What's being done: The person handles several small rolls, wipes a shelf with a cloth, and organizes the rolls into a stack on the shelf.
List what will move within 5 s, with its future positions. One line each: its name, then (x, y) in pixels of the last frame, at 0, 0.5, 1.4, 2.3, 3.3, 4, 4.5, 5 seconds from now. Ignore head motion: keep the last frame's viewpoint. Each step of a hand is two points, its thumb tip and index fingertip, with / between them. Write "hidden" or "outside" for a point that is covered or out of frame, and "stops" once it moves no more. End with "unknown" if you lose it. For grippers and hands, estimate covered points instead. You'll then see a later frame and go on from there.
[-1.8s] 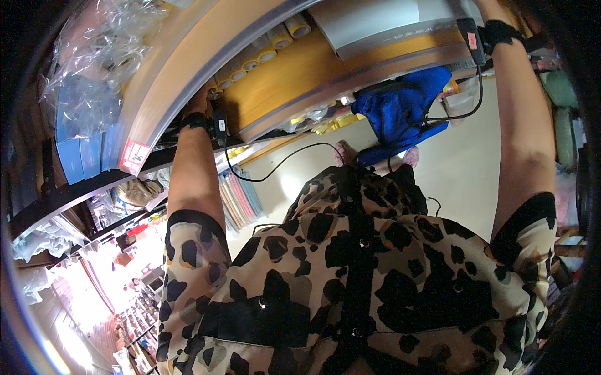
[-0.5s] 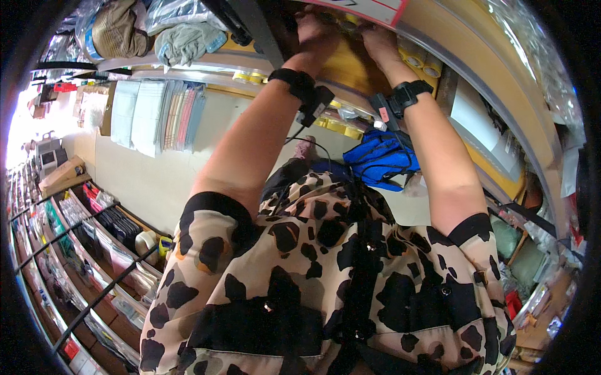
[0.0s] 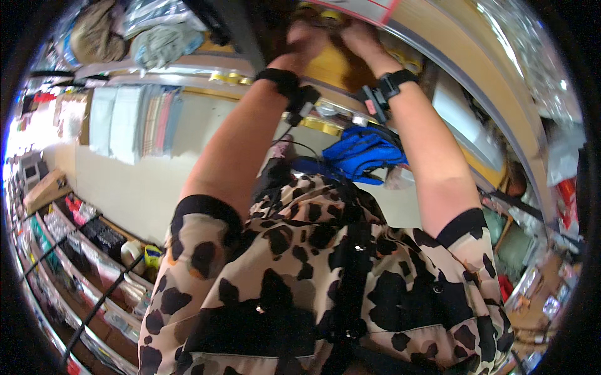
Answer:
film roll with yellow tape end: hidden hidden (498, 75) (389, 29) (375, 20) (382, 31) hidden hidden
left hand: (308, 27)/(305, 26) (359, 41)/(357, 43) (386, 62)/(380, 54) (391, 36)/(400, 40) (361, 41)/(356, 33) (374, 54)/(364, 46) (385, 79)/(376, 65) (367, 81)/(360, 68)
right hand: (335, 24)/(337, 11) (496, 90)/(508, 82) (492, 92)/(500, 92) (390, 55)/(410, 39) (371, 35)/(384, 17) (378, 36)/(385, 23) (518, 132)/(529, 127) (497, 113)/(509, 100)

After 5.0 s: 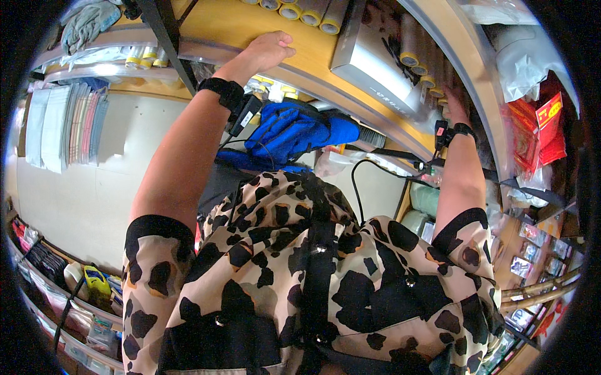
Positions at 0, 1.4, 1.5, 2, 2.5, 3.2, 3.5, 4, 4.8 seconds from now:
film roll with yellow tape end: hidden (435, 91) (403, 61) (337, 11) (326, 6) hidden hidden hidden hidden
film roll with yellow tape end: hidden hidden hidden hidden hidden hidden hidden (420, 45) (327, 16)
film roll with yellow tape end: hidden hidden hidden hidden hidden hidden hidden (430, 53) (358, 28)
left hand: (295, 52)/(289, 43) (347, 52)/(342, 40) (372, 51)/(364, 35) (339, 43)/(327, 27) (333, 35)/(325, 26) (320, 58)/(307, 38) (320, 60)/(309, 40) (311, 63)/(303, 46) (355, 38)/(353, 40)
right hand: (440, 92)/(453, 81) (435, 91)/(427, 83) (403, 66)/(390, 60) (330, 7)/(341, 3) (333, 24)/(345, 5) (433, 65)/(450, 56) (416, 63)/(428, 53) (417, 64)/(424, 64) (350, 69)/(362, 44)

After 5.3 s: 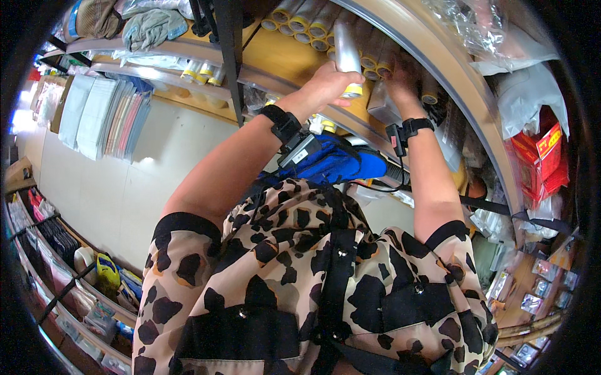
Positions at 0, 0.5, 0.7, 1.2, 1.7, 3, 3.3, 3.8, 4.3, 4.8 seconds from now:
film roll with yellow tape end: (347, 58) (356, 60) (359, 60) (355, 32) hidden hidden hidden hidden hidden hidden
film roll with yellow tape end: (429, 87) (429, 87) (429, 87) (429, 87) hidden (390, 54) (370, 43) (377, 47) hidden hidden
left hand: (365, 78)/(355, 74) (372, 75)/(358, 72) (369, 68)/(361, 72) (343, 56)/(325, 49) (312, 56)/(301, 49) (367, 76)/(361, 68) (354, 74)/(348, 67) (333, 83)/(332, 77) (308, 84)/(307, 85) (253, 96)/(253, 95)
right hand: (384, 69)/(391, 52) (385, 74)/(393, 55) (366, 77)/(371, 62) (351, 33)/(355, 21) (357, 38)/(371, 23) (399, 58)/(400, 53) (371, 55)/(386, 38) (377, 58)/(390, 43) (379, 87)/(380, 79) (355, 111)/(355, 105)

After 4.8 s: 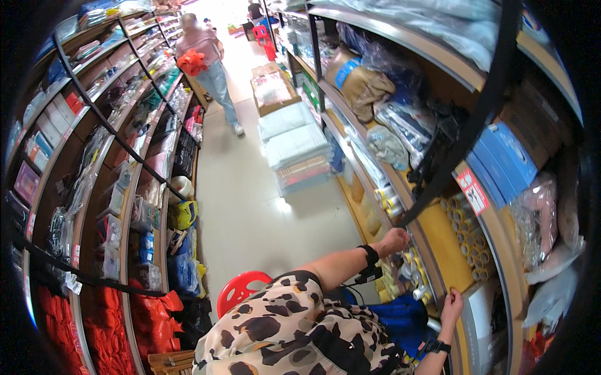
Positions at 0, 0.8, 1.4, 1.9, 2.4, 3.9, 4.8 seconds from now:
film roll with yellow tape end: hidden hidden (382, 200) (381, 203) (372, 211) (489, 224) (474, 222)
left hand: (406, 244)/(407, 243) (382, 205)/(382, 205) (395, 218)/(391, 203) (395, 217)/(393, 205) (362, 222)/(366, 220) (477, 219)/(476, 214) (453, 217)/(454, 209)
right hand: (449, 299)/(453, 295) (446, 284)/(448, 281) (446, 294)/(450, 291) (445, 294)/(448, 290) (443, 290)/(448, 286) (494, 225)/(498, 222) (467, 232)/(474, 213)

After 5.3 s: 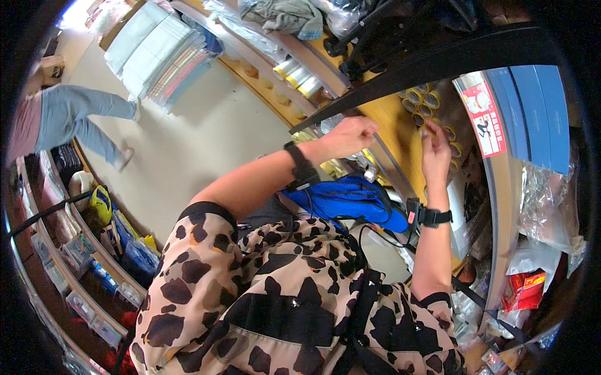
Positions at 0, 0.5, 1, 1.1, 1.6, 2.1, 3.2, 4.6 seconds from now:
film roll with yellow tape end: (285, 68) (285, 65) (293, 74) (293, 71) (293, 79) (290, 76) (408, 168) (453, 109)
film roll with yellow tape end: (298, 77) (298, 77) (298, 77) (298, 77) (303, 85) (300, 83) (419, 179) (471, 160)
left hand: (364, 140)/(365, 132) (295, 92)/(286, 74) (307, 99)/(293, 74) (308, 100)/(294, 76) (300, 102)/(292, 72) (299, 102)/(284, 69) (389, 203)/(396, 156) (445, 126)/(450, 113)
right hand: (423, 139)/(426, 128) (389, 168)/(397, 148) unknown

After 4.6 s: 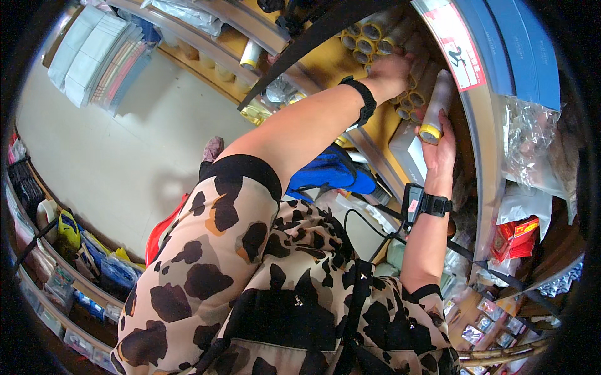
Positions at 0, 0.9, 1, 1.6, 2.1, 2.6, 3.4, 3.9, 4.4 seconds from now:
film roll with yellow tape end: (438, 105) (421, 58) (421, 60) (421, 64) (421, 64) (421, 64) hidden hidden hidden
film roll with yellow tape end: (252, 53) (252, 53) (252, 53) (253, 51) (240, 55) (228, 124) (393, 53) (376, 23) (368, 13)
left hand: (404, 73)/(407, 60) (370, 92)/(379, 82) (352, 96)/(360, 86) (257, 64)/(244, 51) (242, 74)/(242, 73) (212, 154)/(223, 138) (379, 44)/(373, 38) (392, 17)/(385, 15) (375, 8)/(371, 6)
right hand: (443, 113)/(434, 106) (421, 63)/(431, 53) (420, 64)/(430, 52) (430, 114)/(437, 104) (413, 143)/(414, 133) (325, 128)/(320, 110) (414, 189)/(416, 172) (387, 225)/(386, 214) (374, 230)/(373, 221)

